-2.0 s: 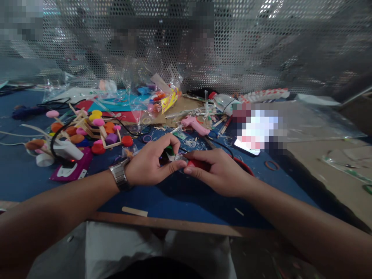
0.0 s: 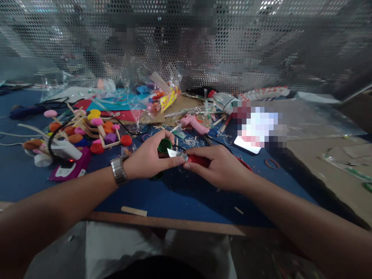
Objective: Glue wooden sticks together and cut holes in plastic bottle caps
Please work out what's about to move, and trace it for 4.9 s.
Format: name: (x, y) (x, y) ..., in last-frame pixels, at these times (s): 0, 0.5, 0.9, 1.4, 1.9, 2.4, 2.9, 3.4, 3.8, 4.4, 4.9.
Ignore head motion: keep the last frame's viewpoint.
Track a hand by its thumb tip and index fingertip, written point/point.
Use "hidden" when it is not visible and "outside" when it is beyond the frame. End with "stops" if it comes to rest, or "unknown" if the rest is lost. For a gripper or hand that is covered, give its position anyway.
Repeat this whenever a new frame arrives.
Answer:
left hand: (186, 160)/(173, 146) (187, 163)/(174, 151) (186, 161)/(171, 150) (185, 160)/(173, 149) (186, 162)/(173, 145) (186, 155)/(170, 139) (188, 165)/(171, 144) (186, 162)/(171, 144) (188, 166)/(170, 146) (187, 163)/(172, 148) (185, 159)/(172, 150)
right hand: (182, 163)/(181, 161) (183, 164)/(180, 162) (184, 164)/(179, 158) (183, 163)/(179, 154) (185, 160)/(182, 153) (186, 157)/(184, 154) (186, 163)/(183, 159) (187, 162)/(182, 157) (187, 165)/(185, 164) (187, 164)/(183, 162) (186, 164)/(182, 154)

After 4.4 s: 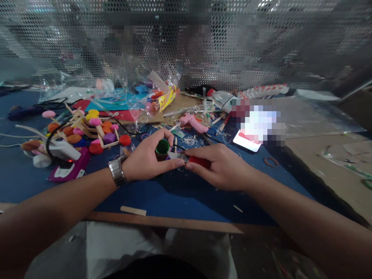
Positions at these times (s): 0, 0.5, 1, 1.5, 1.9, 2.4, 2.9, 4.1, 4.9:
green plastic bottle neck: (162, 149) (163, 148) (165, 149) (162, 146) (165, 149) (164, 149) (167, 150) (166, 140) (166, 142)
red and black utility knife: (199, 162) (199, 161) (198, 162) (198, 159) (198, 161) (197, 161) (197, 163) (206, 171) (206, 175)
left hand: (185, 162)/(170, 147) (184, 159)/(171, 149) (183, 159)/(173, 151) (185, 158)/(169, 146) (184, 160)/(174, 151) (184, 160)/(170, 151) (185, 162)/(175, 154) (180, 140)/(174, 139) (180, 143)/(175, 142)
right hand: (185, 163)/(181, 161) (184, 163)/(181, 153) (184, 164)/(179, 154) (185, 161)/(180, 152) (184, 163)/(179, 152) (185, 163)/(179, 152) (183, 165)/(178, 154) (190, 154)/(180, 175) (189, 156)/(180, 180)

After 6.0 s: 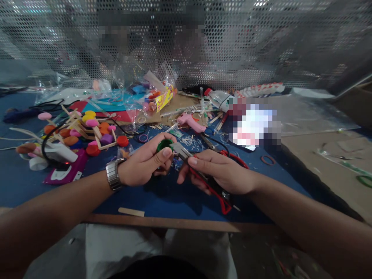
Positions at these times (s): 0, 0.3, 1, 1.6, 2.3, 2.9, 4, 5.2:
red and black utility knife: (205, 178) (203, 179) (208, 181) stops
left hand: (175, 147)/(176, 147) (180, 154)/(179, 152) (179, 147)/(178, 151) (177, 142)/(175, 147) (180, 146)/(178, 149) (181, 144)/(177, 150) (179, 144)/(178, 149) (176, 142)/(178, 144)

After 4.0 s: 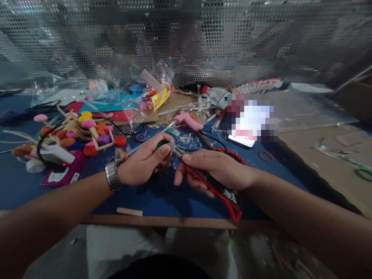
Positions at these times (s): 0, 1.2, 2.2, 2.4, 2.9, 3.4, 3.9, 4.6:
green plastic bottle neck: (162, 144) (163, 141) (165, 138) (164, 138) (167, 139) stops
red and black utility knife: (208, 181) (206, 178) (209, 174) (207, 175) (204, 176) (205, 175) (209, 173) (207, 177)
left hand: (174, 143)/(174, 148) (171, 142)/(174, 143) (169, 138)/(176, 138) (168, 138)/(175, 138) (173, 143)/(178, 139) (174, 143)/(174, 137) (174, 143)/(178, 136) (176, 142)/(175, 139)
right hand: (178, 156)/(177, 184) (178, 155)/(177, 180) (180, 151)/(177, 176) (180, 151)/(177, 176) (178, 151)/(175, 176) (179, 151)/(175, 175) (181, 150)/(176, 172) (178, 151)/(177, 177)

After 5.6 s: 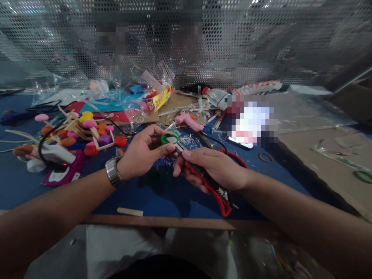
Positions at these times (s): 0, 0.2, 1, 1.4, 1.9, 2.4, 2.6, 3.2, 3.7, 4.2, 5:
red and black utility knife: (203, 177) (208, 172) (207, 175) (205, 175) (210, 174) (210, 173) (209, 175) (208, 175) (210, 171) (206, 176) (209, 169)
left hand: (181, 147)/(169, 139) (174, 143)/(170, 133) (176, 145)/(168, 137) (179, 148)/(170, 138) (175, 146)/(167, 137) (173, 141)/(166, 136) (175, 144)/(165, 138) (178, 146)/(163, 139) (170, 137)/(159, 132) (177, 146)/(161, 138) (174, 141)/(168, 129)
right hand: (178, 151)/(174, 174) (182, 148)/(179, 170) (180, 151)/(178, 176) (179, 150)/(176, 173) (183, 150)/(181, 174) (183, 150)/(180, 175) (181, 152)/(179, 177) (181, 150)/(177, 173) (184, 149)/(182, 172) (179, 151)/(177, 175) (183, 147)/(181, 168)

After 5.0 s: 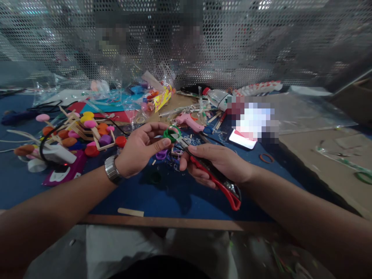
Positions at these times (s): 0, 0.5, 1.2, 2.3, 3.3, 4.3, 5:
green plastic bottle neck: (171, 135) (173, 137) (172, 137) (168, 136) (169, 140) (165, 144) (159, 148)
red and black utility knife: (210, 169) (209, 176) (212, 171) (211, 172) (208, 165) (204, 154) (204, 154)
left hand: (175, 141)/(169, 129) (179, 146)/(169, 135) (175, 145)/(172, 132) (176, 146)/(164, 131) (177, 150)/(167, 134) (172, 149)/(167, 140) (167, 153)/(168, 142)
right hand: (184, 147)/(182, 168) (182, 150)/(179, 173) (184, 147)/(182, 169) (183, 148)/(181, 171) (188, 139)/(184, 159) (200, 129)/(190, 151) (194, 133)/(190, 151)

